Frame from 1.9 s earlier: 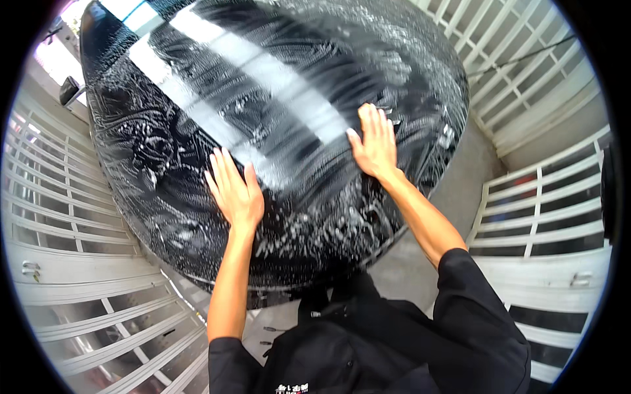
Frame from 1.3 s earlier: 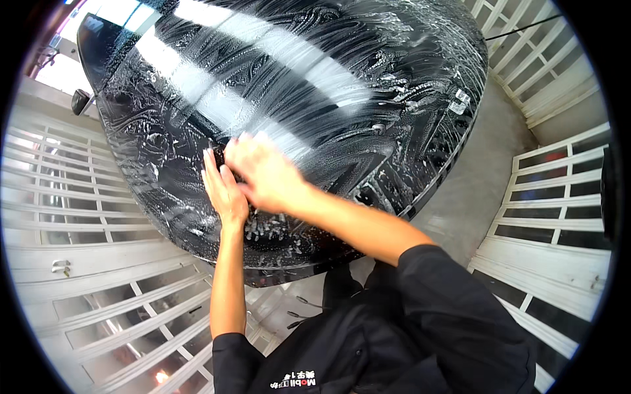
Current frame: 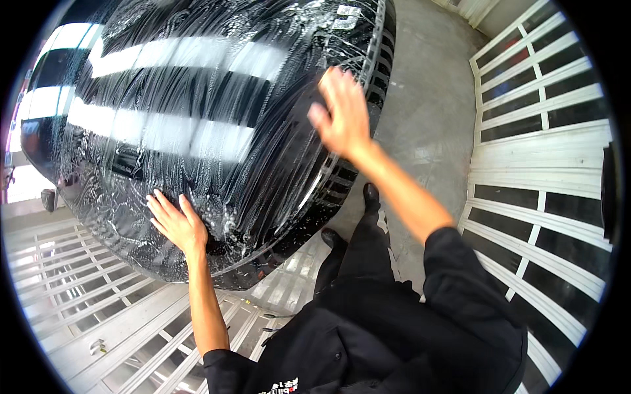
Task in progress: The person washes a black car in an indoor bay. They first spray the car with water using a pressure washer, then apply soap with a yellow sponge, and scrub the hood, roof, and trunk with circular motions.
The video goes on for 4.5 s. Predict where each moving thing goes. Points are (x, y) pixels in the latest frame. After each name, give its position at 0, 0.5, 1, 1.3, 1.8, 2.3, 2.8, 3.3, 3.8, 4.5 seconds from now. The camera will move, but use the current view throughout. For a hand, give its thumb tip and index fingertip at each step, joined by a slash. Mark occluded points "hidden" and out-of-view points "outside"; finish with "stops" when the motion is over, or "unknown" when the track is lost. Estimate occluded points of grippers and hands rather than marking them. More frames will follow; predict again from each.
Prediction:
yellow sponge: (332, 81) (299, 68) (267, 144) (244, 216) (259, 148) (340, 60) (323, 88) (258, 183) (279, 137) (357, 35)
left hand: (181, 197)/(155, 190) (246, 176)/(213, 152) (218, 180)/(201, 159) (201, 201)/(176, 185) (200, 206)/(174, 190) (297, 163)/(284, 131) (288, 163)/(282, 136) (213, 192)/(191, 172) (257, 205)/(229, 178) unknown
right hand: (304, 110)/(314, 80) (287, 103)/(290, 70) (270, 182)/(260, 146) (251, 254)/(243, 225) (259, 191)/(255, 152) (323, 80)/(332, 47) (311, 120)/(317, 99) (262, 212)/(256, 182) (281, 163)/(280, 123) (355, 44)/(355, 28)

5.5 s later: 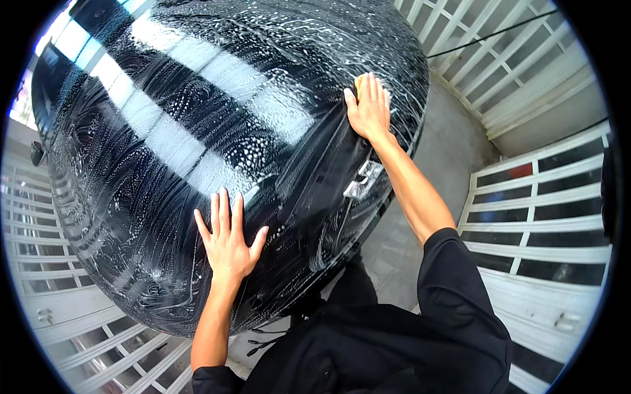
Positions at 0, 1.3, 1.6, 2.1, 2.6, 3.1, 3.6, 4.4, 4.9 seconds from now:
yellow sponge: (362, 88) hidden hidden hidden hidden hidden hidden (243, 48) (221, 43)
left hand: (262, 229)/(235, 195) (204, 178)/(166, 176) (169, 192)/(139, 199) (173, 191)/(138, 198) (179, 186)/(142, 195) (173, 194)/(139, 202) (171, 196)/(138, 206) (163, 200)/(134, 208) unknown
right hand: (352, 88)/(360, 78) (243, 22)/(251, 14) (171, 72)/(176, 59) (117, 148)/(110, 126) (127, 79)/(130, 62) outside (168, 78)/(171, 65) (249, 52)/(252, 42) (262, 7)/outside

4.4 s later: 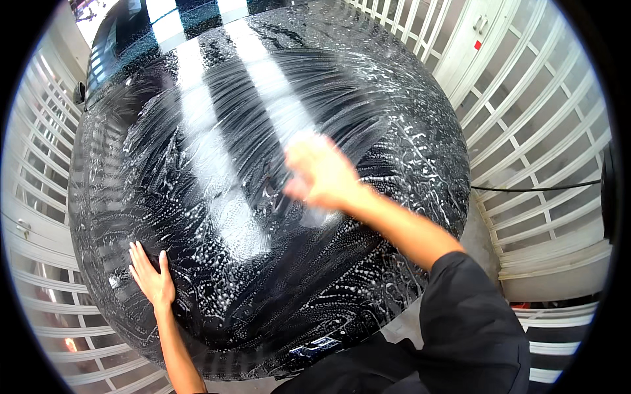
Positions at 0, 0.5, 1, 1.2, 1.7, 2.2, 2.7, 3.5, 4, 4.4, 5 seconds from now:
yellow sponge: (295, 152) (276, 131) (258, 112) (267, 118) (290, 132) (328, 105) (317, 116) hidden hidden hidden hidden
right hand: (298, 163)/(309, 147) (343, 99)/(357, 89) (247, 138)/(258, 112) (267, 128)/(278, 100) (282, 167)/(289, 127) (310, 133)/(323, 107) (303, 146)/(312, 114) (198, 213)/(196, 176) (177, 181)/(185, 150) (325, 62)/(342, 63) (202, 121)/(215, 104)

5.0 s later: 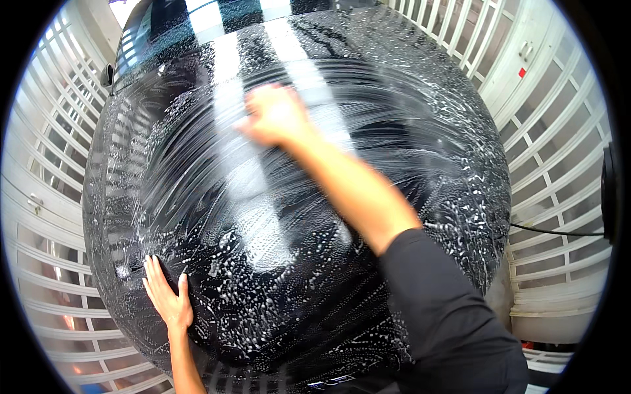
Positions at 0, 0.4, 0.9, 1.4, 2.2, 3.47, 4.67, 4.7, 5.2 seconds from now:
yellow sponge: hidden hidden (374, 205) (365, 302) (389, 343) hidden hidden hidden (506, 196)
left hand: (181, 275)/(151, 256) (182, 262)/(154, 244) (175, 260)/(148, 244) (172, 252)/(147, 235) (246, 298)/(216, 274) (271, 297)/(230, 269) (367, 311)/(356, 285) (378, 306)/(368, 280) (452, 215)/(443, 183)
right hand: (241, 127)/(257, 108) (286, 190)/(297, 153) (357, 233)/(373, 207) (350, 333)/(359, 304) (376, 362)/(385, 342) (327, 382)/(331, 373) (458, 264)/(471, 234) (474, 239)/(484, 213) (498, 211)/(502, 194)

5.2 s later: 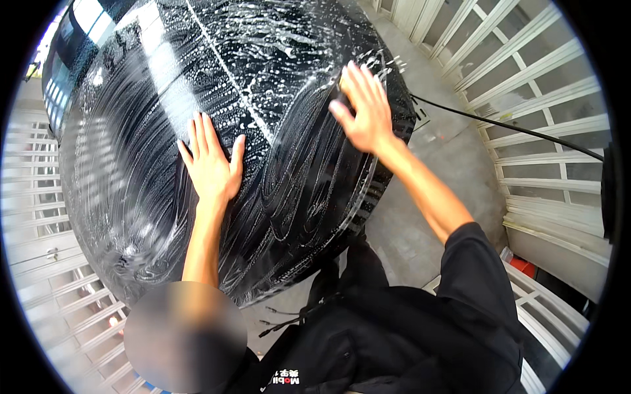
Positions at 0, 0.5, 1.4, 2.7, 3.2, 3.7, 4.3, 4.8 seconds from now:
yellow sponge: (348, 79) (305, 116) hidden hidden hidden hidden hidden hidden
left hand: (238, 138)/(201, 114) (183, 228)/(152, 217) (146, 227)/(123, 225) (201, 194)/(181, 170) (100, 195)/(101, 196) (103, 152)/(103, 154) (101, 113)/(101, 110) (122, 69)/(116, 64)
right hand: (332, 105)/(342, 77) (292, 138)/(300, 103) (206, 272)/(187, 247) (259, 169)/(252, 145) (253, 174)/(242, 146) (262, 174)/(254, 145) (265, 183)/(261, 153) (251, 184)/(243, 156)

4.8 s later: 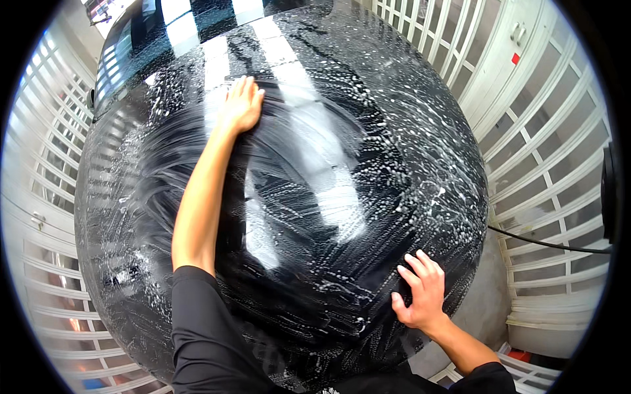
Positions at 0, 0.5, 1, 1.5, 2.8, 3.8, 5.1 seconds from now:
left hand: (261, 91)/(251, 78) (415, 163)/(418, 139) (395, 200)/(404, 168) (302, 180)/(291, 157) (338, 345)/(322, 313) (400, 244)/(389, 217) (318, 365)/(276, 362)
right hand: (395, 294)/(402, 268) (398, 293)/(407, 270) (408, 287)/(419, 264) (408, 277)/(421, 254) (412, 268)/(423, 246) (478, 306)/(482, 282) (419, 336)/(413, 321)

